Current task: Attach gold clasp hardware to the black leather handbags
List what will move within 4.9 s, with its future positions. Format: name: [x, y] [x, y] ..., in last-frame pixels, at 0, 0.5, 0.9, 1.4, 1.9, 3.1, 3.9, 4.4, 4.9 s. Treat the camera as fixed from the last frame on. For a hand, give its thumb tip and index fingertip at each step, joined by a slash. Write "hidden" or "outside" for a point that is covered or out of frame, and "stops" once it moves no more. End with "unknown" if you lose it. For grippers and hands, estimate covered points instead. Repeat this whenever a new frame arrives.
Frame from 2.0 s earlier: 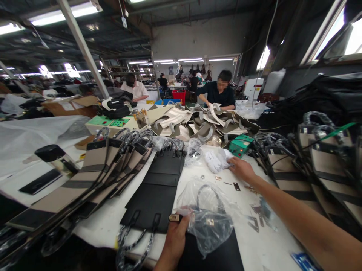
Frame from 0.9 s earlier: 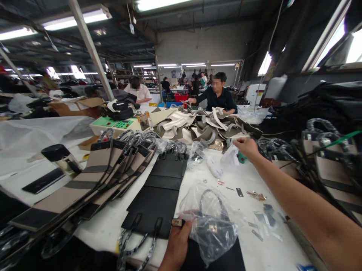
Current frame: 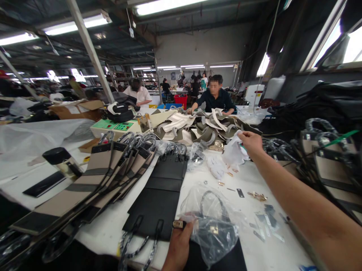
clear plastic bag: [210, 221] [210, 220] [210, 221] [209, 220] [209, 220] [230, 247] [228, 244] [230, 243] [231, 238]
white tissue wrapper: [234, 151] [230, 155] [232, 156] [231, 146] [236, 148] [208, 224] [211, 214] stops
left hand: [192, 218]/[194, 215] [192, 216]/[193, 214] [193, 217]/[192, 215] [192, 216]/[192, 214] [193, 216]/[193, 213] [199, 221]/[198, 210] [196, 218]/[195, 211] stops
right hand: [236, 135]/[237, 137] [235, 134]/[236, 136] [237, 131]/[238, 135] [241, 126]/[241, 128] [238, 129]/[238, 131] [200, 199]/[202, 184] [232, 156]/[232, 152] [235, 150]/[238, 154] [233, 167]/[236, 163]

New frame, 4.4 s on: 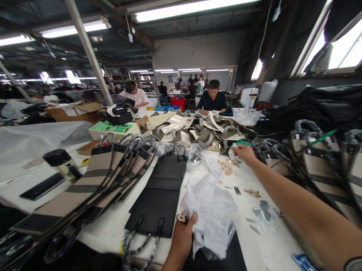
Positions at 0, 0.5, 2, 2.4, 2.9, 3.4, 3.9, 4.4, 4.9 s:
white tissue wrapper: [232, 154] [228, 157] [227, 160] [230, 147] [204, 199] [210, 214] stops
white tissue wrapper: hidden hidden hidden hidden hidden [216, 165] [216, 165] [216, 164] [224, 162]
right hand: [231, 149]/[235, 153] [230, 165]/[233, 162] [230, 165]/[229, 162] [229, 155]/[227, 153] [203, 239]/[196, 226] [219, 161]/[219, 162] [222, 163]/[222, 162] [219, 167]/[221, 165] [229, 162]/[227, 161]

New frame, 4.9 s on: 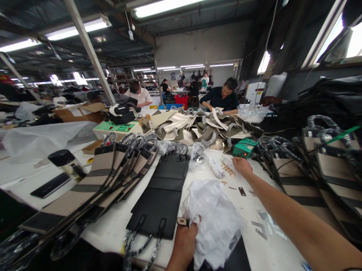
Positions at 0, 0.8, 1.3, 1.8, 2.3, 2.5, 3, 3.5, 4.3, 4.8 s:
white tissue wrapper: [227, 162] [230, 155] [237, 147] [232, 146] [206, 191] [209, 195] [206, 210] stops
right hand: [234, 162]/[231, 161] [235, 141]/[236, 143] [239, 134]/[240, 134] [240, 129]/[241, 129] [205, 227]/[202, 228] [206, 246]/[201, 248] [222, 166]/[222, 166] [223, 168]/[223, 171] [226, 165]/[226, 163] [221, 155]/[222, 157]

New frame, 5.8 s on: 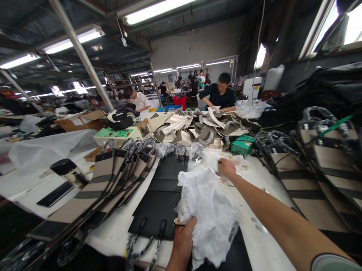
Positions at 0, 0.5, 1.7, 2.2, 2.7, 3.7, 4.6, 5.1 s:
white tissue wrapper: [216, 160] [219, 146] [229, 149] [230, 141] [226, 139] [223, 135] [209, 203] [207, 217]
left hand: [195, 217]/[195, 214] [194, 216]/[194, 214] [196, 218]/[195, 215] [195, 219]/[195, 214] [195, 219]/[195, 214] [195, 219]/[196, 214] [184, 209]/[195, 208] unknown
right hand: [220, 166]/[217, 164] [221, 140]/[222, 136] [234, 125]/[235, 125] [233, 122]/[234, 121] [233, 121]/[234, 121] [234, 115]/[235, 114] [200, 239]/[194, 240] [216, 189]/[213, 184]

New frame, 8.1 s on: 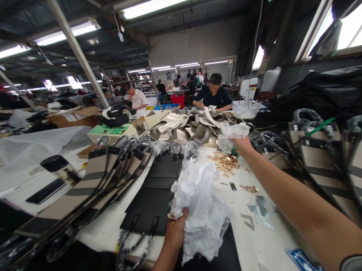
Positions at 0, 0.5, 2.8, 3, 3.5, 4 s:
white tissue wrapper: [200, 206] [195, 213] outside outside outside outside
white tissue wrapper: [231, 134] [199, 188] hidden hidden hidden hidden
right hand: [221, 138]/[220, 135] [193, 220]/[188, 214] outside outside outside outside

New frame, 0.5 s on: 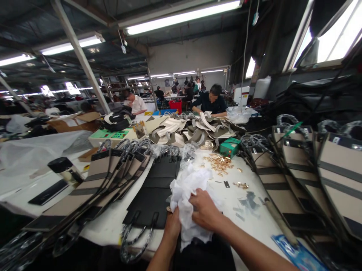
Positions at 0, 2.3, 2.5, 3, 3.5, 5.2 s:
white tissue wrapper: [191, 205] outside outside outside outside hidden
right hand: [189, 210]/[186, 206] outside outside outside outside [180, 226]/[180, 228]

